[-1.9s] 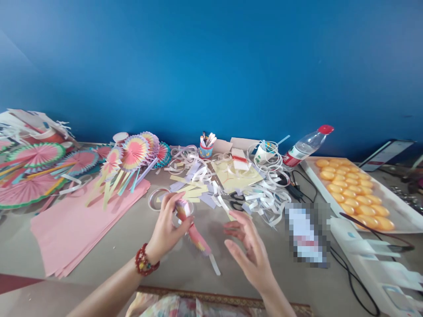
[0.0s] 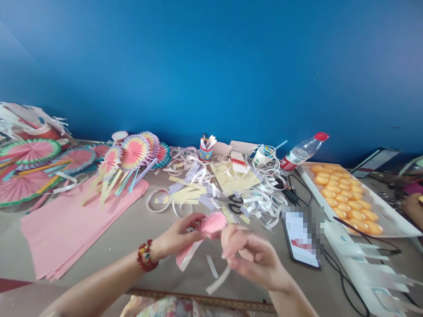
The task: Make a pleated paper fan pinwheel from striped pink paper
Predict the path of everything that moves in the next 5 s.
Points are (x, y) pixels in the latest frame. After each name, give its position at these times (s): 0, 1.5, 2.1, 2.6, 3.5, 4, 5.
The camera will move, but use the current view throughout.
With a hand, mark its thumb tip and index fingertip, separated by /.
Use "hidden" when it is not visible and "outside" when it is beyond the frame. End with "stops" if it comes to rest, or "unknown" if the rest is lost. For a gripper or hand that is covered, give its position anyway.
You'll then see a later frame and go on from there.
pleated pink striped paper fan: (201, 236) (196, 254) stops
short white tape strip: (219, 281) (217, 249) (214, 248) (212, 246) (211, 245) stops
left hand: (206, 234)/(210, 218) (203, 263)/(215, 231) (202, 264)/(217, 234) (202, 263)/(217, 234) (202, 264)/(217, 233) (202, 263)/(216, 232) (202, 260)/(216, 229)
right hand: (234, 259)/(230, 260) (227, 230)/(228, 226) (221, 232)/(220, 226) (220, 231)/(219, 225) stops

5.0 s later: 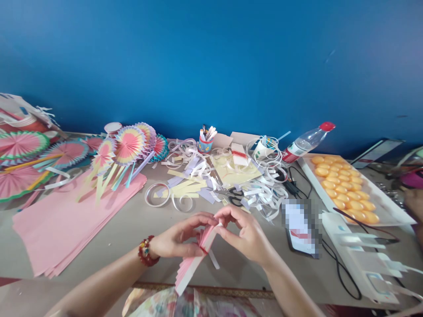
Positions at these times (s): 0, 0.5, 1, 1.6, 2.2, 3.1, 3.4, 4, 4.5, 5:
pleated pink striped paper fan: (200, 248) (199, 248) (200, 248) (200, 247) (200, 246) (201, 245) (202, 242) (207, 224) (206, 217) (206, 224)
short white tape strip: (210, 239) (209, 239) (209, 238) (208, 236) (208, 234) (213, 243) (218, 234) hidden hidden hidden
left hand: (204, 256)/(218, 224) (203, 256)/(217, 224) (203, 255)/(215, 223) (205, 254)/(212, 219) (204, 251)/(209, 215) (203, 254)/(209, 207) (206, 247)/(209, 206) (201, 232)/(203, 203) (194, 222)/(201, 217) (202, 220)/(206, 217)
right hand: (220, 227)/(217, 221) (218, 227)/(216, 221) (217, 225)/(215, 219) (217, 224)/(212, 211) (215, 224)/(210, 207) (230, 222)/(219, 206) (213, 237)/(214, 212) (226, 241)/(230, 235) (230, 244)/(232, 239) (230, 231)/(230, 218)

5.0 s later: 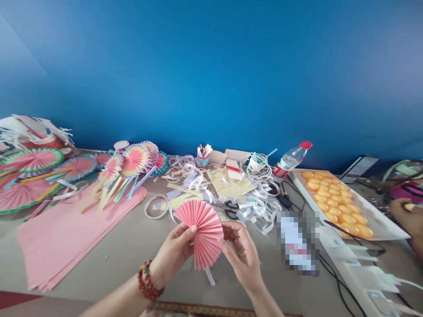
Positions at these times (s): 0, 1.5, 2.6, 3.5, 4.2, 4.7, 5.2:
pleated pink striped paper fan: (201, 232) (164, 258) (169, 272) stops
white double-sided tape roll: (157, 207) (157, 207) (187, 223) (192, 223) (192, 224) (189, 223) (143, 215)
short white tape strip: hidden hidden hidden hidden (203, 239) (200, 243) (212, 232)
left hand: (197, 227)/(201, 225) (161, 249)/(152, 220) (191, 241)/(194, 244) (195, 242)/(196, 241) (188, 238)/(197, 237) (184, 237)/(196, 235) (147, 222)/(152, 215)
right hand: (223, 238)/(223, 225) (189, 223)/(187, 227) (202, 236)/(202, 229) (210, 236)/(210, 229) (216, 239)/(216, 243) (210, 246)/(211, 251) (228, 249)/(226, 243)

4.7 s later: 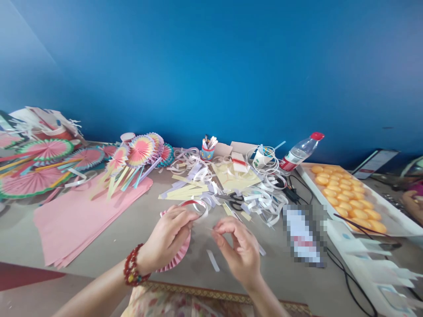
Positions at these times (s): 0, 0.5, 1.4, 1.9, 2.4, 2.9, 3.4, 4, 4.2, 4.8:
pleated pink striped paper fan: (177, 247) (177, 247) (171, 238) (188, 233) (200, 233) (201, 232) (195, 240) (196, 246) (195, 245) (197, 242)
white double-sided tape roll: (194, 210) (149, 203) stops
short white tape strip: (206, 229) (217, 219) (178, 226) (197, 209) (213, 193) (210, 182) (209, 203) (212, 248) (211, 238) (210, 234)
left hand: (189, 223)/(201, 221) (152, 210)/(157, 204) (165, 240)/(165, 233) (185, 236)/(182, 216) (194, 232)/(205, 223) (197, 237)/(212, 227) (199, 242)/(211, 228) (199, 248)/(211, 232) (198, 249)/(211, 231) (198, 250)/(211, 226)
right hand: (215, 232)/(216, 236) (233, 236)/(231, 230) (188, 258)/(179, 234) (210, 241)/(199, 220) (225, 222)/(217, 204) (221, 205)/(216, 187) (221, 225)/(212, 210) (223, 239)/(227, 243) (221, 231)/(223, 235) (219, 225)/(221, 229)

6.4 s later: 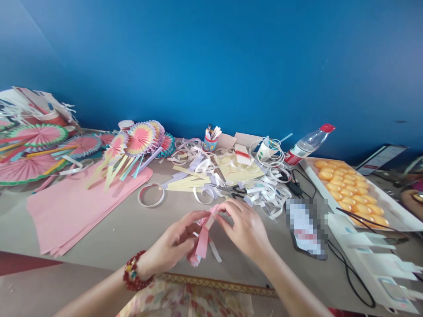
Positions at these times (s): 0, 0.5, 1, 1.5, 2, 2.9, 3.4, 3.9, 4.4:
pleated pink striped paper fan: (204, 232) (204, 230) (204, 231) (208, 231) (207, 234) (204, 225) (204, 224) (206, 228) (209, 233)
left hand: (203, 238)/(210, 213) (203, 235)/(210, 211) (202, 239)/(209, 213) (204, 240)/(210, 211) (202, 246)/(209, 213) (195, 243)/(207, 213) (198, 233)/(207, 207) (197, 227)/(208, 219) (205, 231)/(214, 221)
right hand: (220, 213)/(219, 214) (215, 212)/(218, 210) (218, 209)/(217, 201) (211, 226)/(228, 191) (226, 212)/(218, 205) (224, 229)/(216, 229) (216, 230)/(206, 233) (220, 230)/(209, 233) (226, 227)/(218, 227)

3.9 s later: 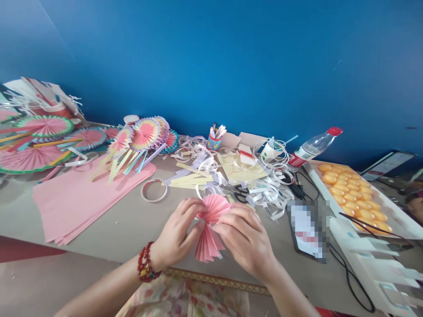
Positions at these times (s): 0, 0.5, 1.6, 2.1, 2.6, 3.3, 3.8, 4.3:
left hand: (200, 223)/(211, 215) (208, 228)/(217, 218) (211, 232)/(216, 225) (206, 226)/(210, 215) (208, 228)/(209, 219) stops
right hand: (224, 226)/(213, 229) (229, 224)/(222, 223) (222, 232)/(210, 232) (217, 227)/(205, 223) (214, 223)/(211, 221) (214, 225)/(209, 221) (216, 225)/(209, 222) (216, 224)/(208, 219)

